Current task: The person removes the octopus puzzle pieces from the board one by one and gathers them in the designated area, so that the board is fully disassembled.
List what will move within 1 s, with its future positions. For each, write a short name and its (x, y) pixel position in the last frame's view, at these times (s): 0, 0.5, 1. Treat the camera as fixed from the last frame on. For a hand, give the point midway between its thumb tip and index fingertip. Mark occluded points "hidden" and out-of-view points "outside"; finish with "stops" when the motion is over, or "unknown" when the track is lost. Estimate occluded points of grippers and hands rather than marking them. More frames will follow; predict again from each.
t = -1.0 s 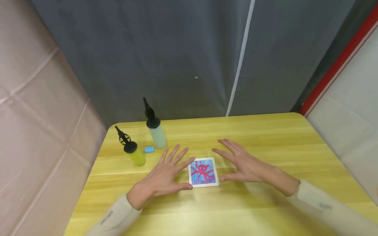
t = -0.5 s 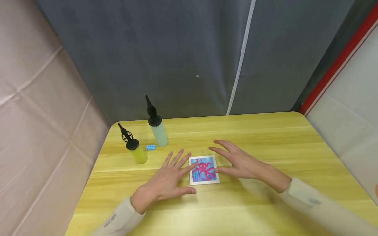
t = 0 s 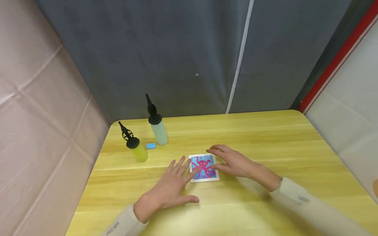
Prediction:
right hand: (209, 161) (203, 162) (198, 162)

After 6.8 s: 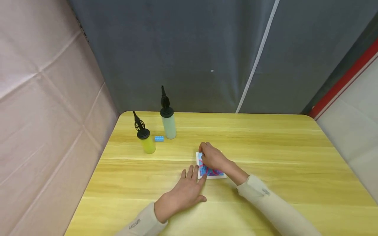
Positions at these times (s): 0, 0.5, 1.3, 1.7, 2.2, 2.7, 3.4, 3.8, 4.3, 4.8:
blue and pink corner puzzle piece: (201, 156) (202, 156) (202, 156) (201, 157) (201, 157) (202, 156) (201, 156) (202, 154) (210, 147) (220, 149)
right hand: (201, 156) (202, 154) (201, 154) (201, 155) (202, 156) (201, 155) (201, 155) (203, 152) (211, 145) (221, 145)

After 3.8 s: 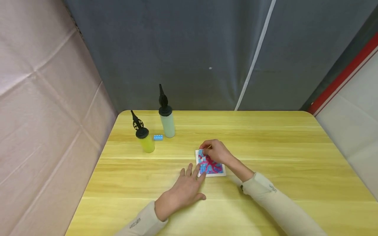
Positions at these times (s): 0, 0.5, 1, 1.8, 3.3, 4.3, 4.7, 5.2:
blue and pink corner puzzle piece: (201, 153) (209, 145) (220, 147) (226, 150) hidden hidden hidden hidden
right hand: (202, 151) (210, 143) (220, 143) (227, 146) (206, 154) stops

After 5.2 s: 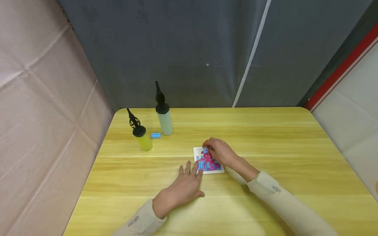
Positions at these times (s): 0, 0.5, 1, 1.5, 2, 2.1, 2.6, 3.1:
blue and pink edge puzzle piece: (205, 151) (205, 151) (205, 151) (205, 151) (207, 150) (208, 149) (216, 148) (225, 147)
right hand: (205, 150) (206, 150) (206, 150) (206, 151) (207, 149) (208, 148) (218, 145) (226, 145)

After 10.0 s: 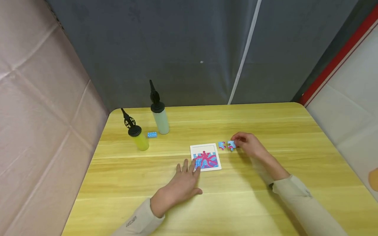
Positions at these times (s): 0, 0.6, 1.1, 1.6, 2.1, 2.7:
blue and pink corner puzzle piece: (232, 145) (237, 144) (243, 143) (246, 143) stops
right hand: (234, 142) (240, 141) (246, 140) (249, 140) stops

